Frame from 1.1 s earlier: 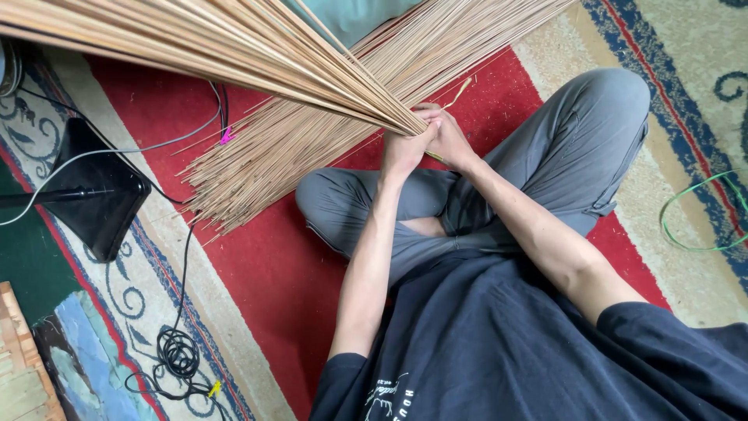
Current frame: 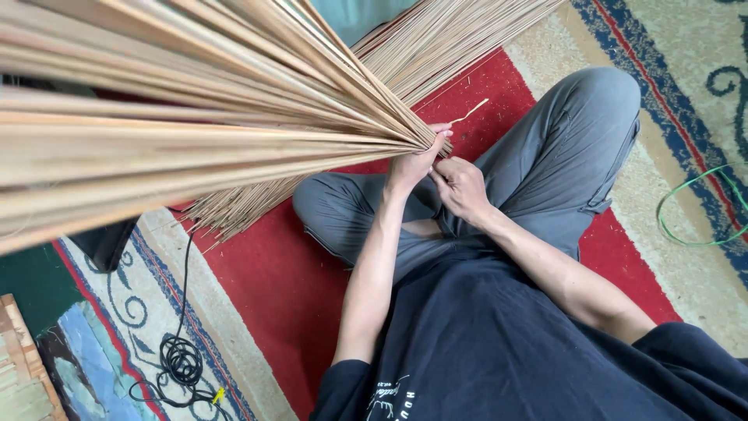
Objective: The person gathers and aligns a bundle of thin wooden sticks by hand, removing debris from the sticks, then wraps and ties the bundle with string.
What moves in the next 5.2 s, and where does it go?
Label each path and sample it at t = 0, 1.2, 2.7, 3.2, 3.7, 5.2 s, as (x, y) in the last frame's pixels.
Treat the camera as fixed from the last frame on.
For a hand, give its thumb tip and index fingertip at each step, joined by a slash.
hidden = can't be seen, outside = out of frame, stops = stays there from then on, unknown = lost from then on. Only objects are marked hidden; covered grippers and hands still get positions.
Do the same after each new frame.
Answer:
bundle of thin wooden sticks: (222, 99) (216, 102) (255, 40) (257, 38) (248, 46) (216, 101)
yellowish tying string: (456, 122) (456, 137) (457, 116) (448, 115) (446, 113) (430, 114)
left hand: (446, 138)/(453, 131) (449, 133)/(459, 124) (443, 132)/(445, 103) (442, 126)/(440, 108) (443, 126)/(441, 111) (438, 117)/(426, 106)
right hand: (429, 168)/(443, 184) (461, 133)/(453, 140) (447, 119)/(450, 134) (447, 132)/(445, 127) (445, 127)/(443, 124) (430, 142)/(421, 139)

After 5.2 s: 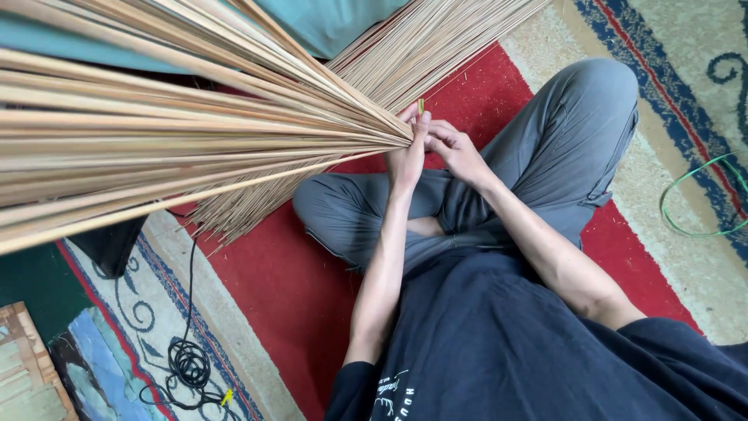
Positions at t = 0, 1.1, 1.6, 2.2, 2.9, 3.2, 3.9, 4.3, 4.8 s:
bundle of thin wooden sticks: (205, 115) (220, 125) (225, 102) (220, 93) (224, 120) (231, 129) (207, 152) (205, 129) (229, 78)
yellowish tying string: (422, 112) (449, 116) (450, 116) (448, 116) (448, 120) (450, 120) (433, 129) (432, 132) (419, 142)
left hand: (429, 115)/(418, 104) (437, 128)/(437, 136) (443, 131)/(440, 123) (437, 130)/(435, 125) (443, 134)/(446, 126) (450, 136)/(450, 136) (422, 130)/(422, 135) (423, 125)/(418, 129) (416, 116)/(413, 121)
right hand: (423, 141)/(414, 138) (444, 126)/(437, 129) (444, 124)/(440, 126) (442, 125)/(438, 123) (441, 128)/(440, 124) (441, 126)/(444, 124) (429, 139)/(434, 136) (431, 137)/(434, 135) (429, 146)/(422, 145)

